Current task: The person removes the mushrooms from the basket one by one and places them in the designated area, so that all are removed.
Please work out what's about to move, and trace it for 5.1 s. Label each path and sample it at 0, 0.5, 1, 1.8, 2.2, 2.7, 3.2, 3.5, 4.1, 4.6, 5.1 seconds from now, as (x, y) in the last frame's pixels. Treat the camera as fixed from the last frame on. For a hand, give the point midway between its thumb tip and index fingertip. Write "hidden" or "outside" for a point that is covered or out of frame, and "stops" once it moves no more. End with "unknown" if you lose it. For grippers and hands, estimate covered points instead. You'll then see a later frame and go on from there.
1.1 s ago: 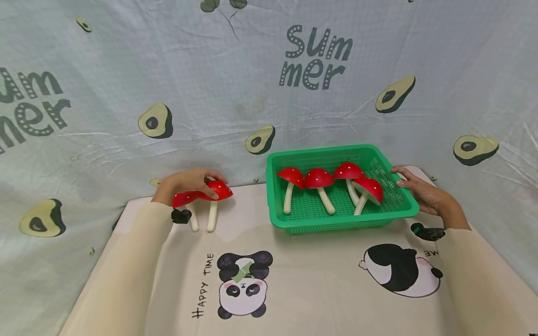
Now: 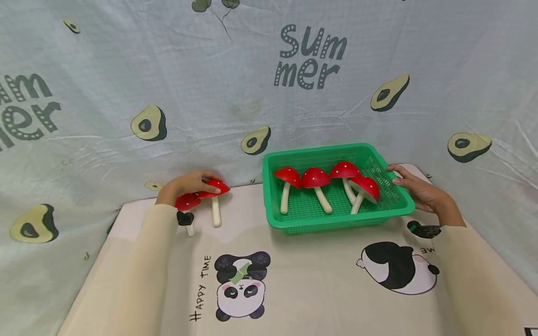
left hand: (217, 186) (220, 189) (220, 188) (251, 168) (283, 171) (307, 177) (320, 178) (327, 179) (333, 179) (352, 181) (359, 184)

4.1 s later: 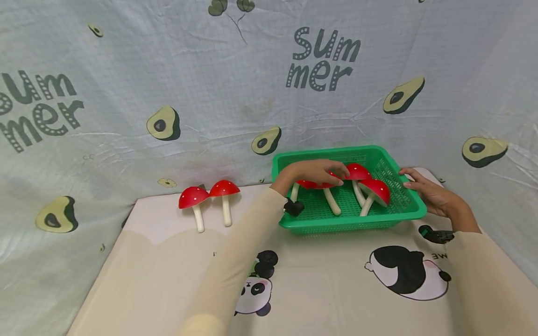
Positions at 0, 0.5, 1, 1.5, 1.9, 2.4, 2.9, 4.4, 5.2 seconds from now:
red-capped toy mushroom: (373, 195) (373, 195) (373, 195) (373, 195) (373, 198) (372, 200) (367, 204) (334, 183) (314, 182)
left hand: (343, 181) (362, 183) (369, 186) (375, 186) (380, 191) (380, 196) (378, 203) (344, 179) (323, 177)

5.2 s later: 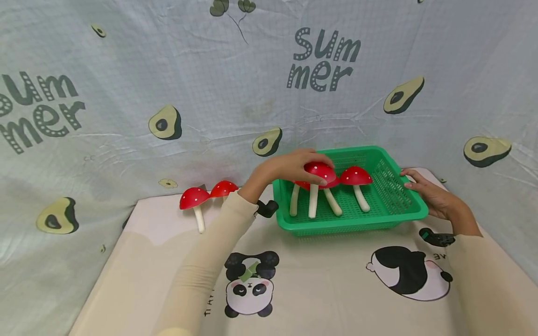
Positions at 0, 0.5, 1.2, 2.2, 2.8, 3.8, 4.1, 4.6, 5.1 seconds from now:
red-capped toy mushroom: (316, 182) (302, 182) (276, 181) (251, 187) hidden (253, 195) (254, 193) stops
left hand: (325, 177) (310, 177) (283, 176) (257, 182) unknown

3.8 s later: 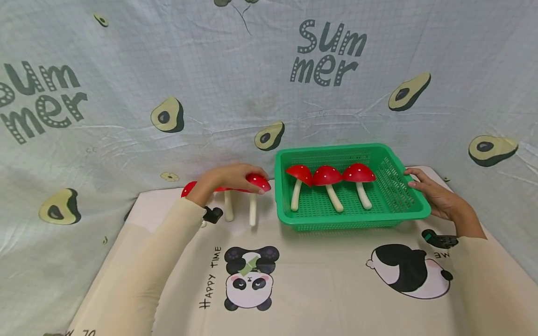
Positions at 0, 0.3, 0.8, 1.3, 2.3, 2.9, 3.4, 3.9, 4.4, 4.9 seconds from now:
left hand: (262, 186) (263, 184) (265, 184) (266, 184) (264, 185) (265, 184) (264, 179) (267, 158) (292, 161) (308, 164)

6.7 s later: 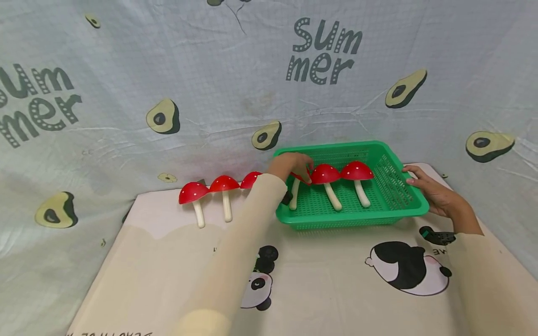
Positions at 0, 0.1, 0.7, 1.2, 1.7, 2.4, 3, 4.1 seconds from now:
red-capped toy mushroom: (297, 180) (297, 180) (300, 183) (303, 185) (300, 181) (303, 167) (309, 171) (279, 188)
left hand: (308, 176) (308, 176) (304, 179) (307, 181) (305, 179) (304, 157) (309, 159) (279, 176)

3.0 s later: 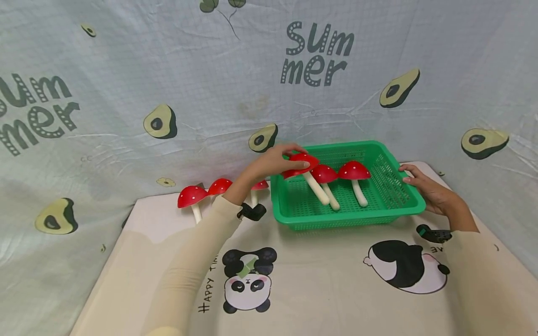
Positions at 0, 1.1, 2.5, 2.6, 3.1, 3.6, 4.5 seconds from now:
red-capped toy mushroom: (304, 172) (275, 189) (225, 214) (223, 215) (212, 219) (201, 224) (186, 233)
left hand: (305, 160) (275, 177) (224, 205) (223, 205) (216, 208) (205, 212) (190, 222)

